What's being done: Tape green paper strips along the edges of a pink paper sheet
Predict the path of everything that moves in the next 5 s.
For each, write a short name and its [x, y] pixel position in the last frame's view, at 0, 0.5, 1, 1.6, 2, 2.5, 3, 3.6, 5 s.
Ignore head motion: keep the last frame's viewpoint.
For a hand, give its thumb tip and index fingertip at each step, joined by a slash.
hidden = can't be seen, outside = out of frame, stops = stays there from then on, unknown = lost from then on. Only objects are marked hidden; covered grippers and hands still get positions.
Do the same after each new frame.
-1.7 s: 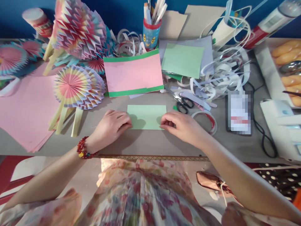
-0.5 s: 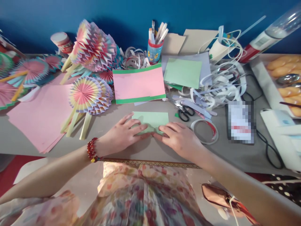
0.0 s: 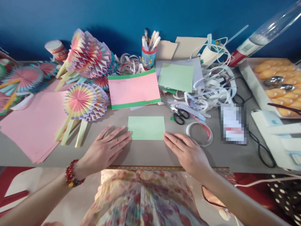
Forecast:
light green folded paper: [146, 128] [146, 129] [141, 132] [146, 134] [147, 133] [149, 132] stops
left hand: [120, 147]/[132, 138] [125, 159]/[132, 139] [131, 156]/[137, 144] [136, 137]/[141, 136] [137, 144]/[139, 142] [138, 139]/[138, 141] [136, 134]/[135, 136] stops
right hand: [176, 147]/[162, 139] [170, 143]/[163, 135] [148, 151]/[147, 146] [163, 142]/[154, 143] [159, 145]/[157, 145] [156, 141]/[155, 143] [155, 136]/[155, 138] [152, 136]/[155, 136] [153, 136]/[154, 135]

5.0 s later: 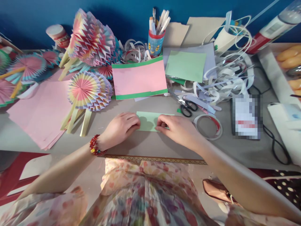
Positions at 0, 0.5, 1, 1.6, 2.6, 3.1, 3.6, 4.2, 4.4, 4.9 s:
left hand: [139, 125]/[138, 128] [140, 125]/[139, 128] [139, 125]/[140, 128] [139, 125]/[140, 127] [139, 125]/[140, 127] [139, 132]/[153, 133] [129, 139]/[142, 131] [127, 142]/[138, 131] [125, 141]/[137, 131] [123, 140]/[132, 129]
right hand: [158, 128]/[159, 127] [161, 127]/[162, 129] [168, 129]/[168, 130] [167, 129]/[169, 129] [174, 129]/[171, 129] [166, 136]/[158, 132] [183, 142]/[169, 134] [185, 141]/[173, 134] [183, 140]/[173, 134] [163, 132]/[161, 134]

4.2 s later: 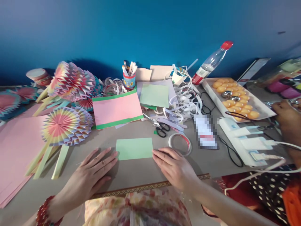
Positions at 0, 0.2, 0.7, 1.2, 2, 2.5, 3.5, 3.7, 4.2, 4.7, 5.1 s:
light green folded paper: [135, 148] [134, 148] [134, 147] [128, 157] [129, 152] [130, 150] stops
left hand: [108, 174]/[119, 159] [106, 174]/[117, 160] [103, 174]/[112, 159] [116, 158]/[121, 153] [122, 161]/[124, 160] [120, 154]/[120, 155] [116, 149]/[114, 152] stops
right hand: [162, 162]/[151, 157] [160, 161]/[151, 157] [143, 156]/[142, 158] [130, 174]/[124, 167] [143, 159]/[142, 162] [139, 153]/[139, 155] [139, 152]/[139, 150] [140, 152]/[140, 149] [139, 152]/[140, 150] [141, 151]/[141, 153] [141, 152]/[142, 153]

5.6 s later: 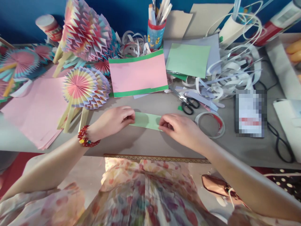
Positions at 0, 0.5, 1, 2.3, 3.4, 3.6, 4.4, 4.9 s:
light green folded paper: [148, 121] [148, 121] [151, 122] [149, 122] [145, 122] [152, 124] [156, 122] [158, 128]
left hand: [134, 119]/[132, 121] [133, 119]/[135, 118] [131, 122]/[148, 126] [132, 155]/[140, 131] [135, 141]/[140, 132] [145, 133]/[147, 130] [144, 123]/[149, 121] [145, 128]/[152, 127]
right hand: [161, 127]/[163, 127] [161, 127]/[160, 126] [166, 127]/[162, 127] [181, 140]/[165, 130] [158, 134]/[157, 130] [149, 141]/[148, 135] [167, 129]/[164, 130] [172, 132]/[168, 135]

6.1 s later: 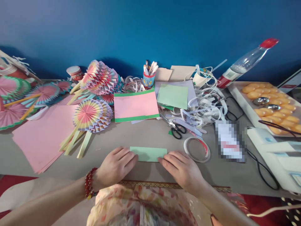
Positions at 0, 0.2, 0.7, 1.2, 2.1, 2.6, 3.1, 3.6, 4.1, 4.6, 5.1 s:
left hand: [135, 159]/[137, 158] [134, 158]/[136, 157] [135, 150]/[134, 153] stops
right hand: [164, 161]/[160, 162] [164, 159]/[159, 159] [160, 151]/[160, 153] stops

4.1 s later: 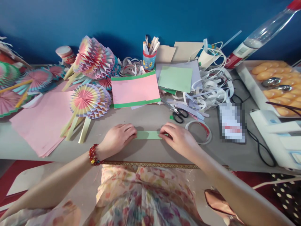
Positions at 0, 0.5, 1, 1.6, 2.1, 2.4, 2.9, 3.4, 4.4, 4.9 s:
light green folded paper: [148, 135] [148, 135] [149, 135] [149, 135] [144, 133] [143, 133] [140, 133] [147, 134] [146, 138] [145, 138]
left hand: [136, 134]/[134, 136] [136, 134]/[134, 136] [136, 134]/[134, 135] [136, 138]/[148, 137] [121, 144]/[131, 138] [122, 147]/[130, 137] [119, 143]/[126, 138] [135, 135]/[135, 137] [134, 133]/[132, 136] [133, 133]/[131, 136]
right hand: [162, 134]/[162, 136] [162, 134]/[162, 137] [163, 134]/[162, 137] [163, 141]/[155, 138] [179, 142]/[168, 138] [161, 141]/[156, 134] [154, 136]/[152, 131] [158, 134]/[158, 139] [160, 138]/[160, 142] [160, 138]/[161, 141]

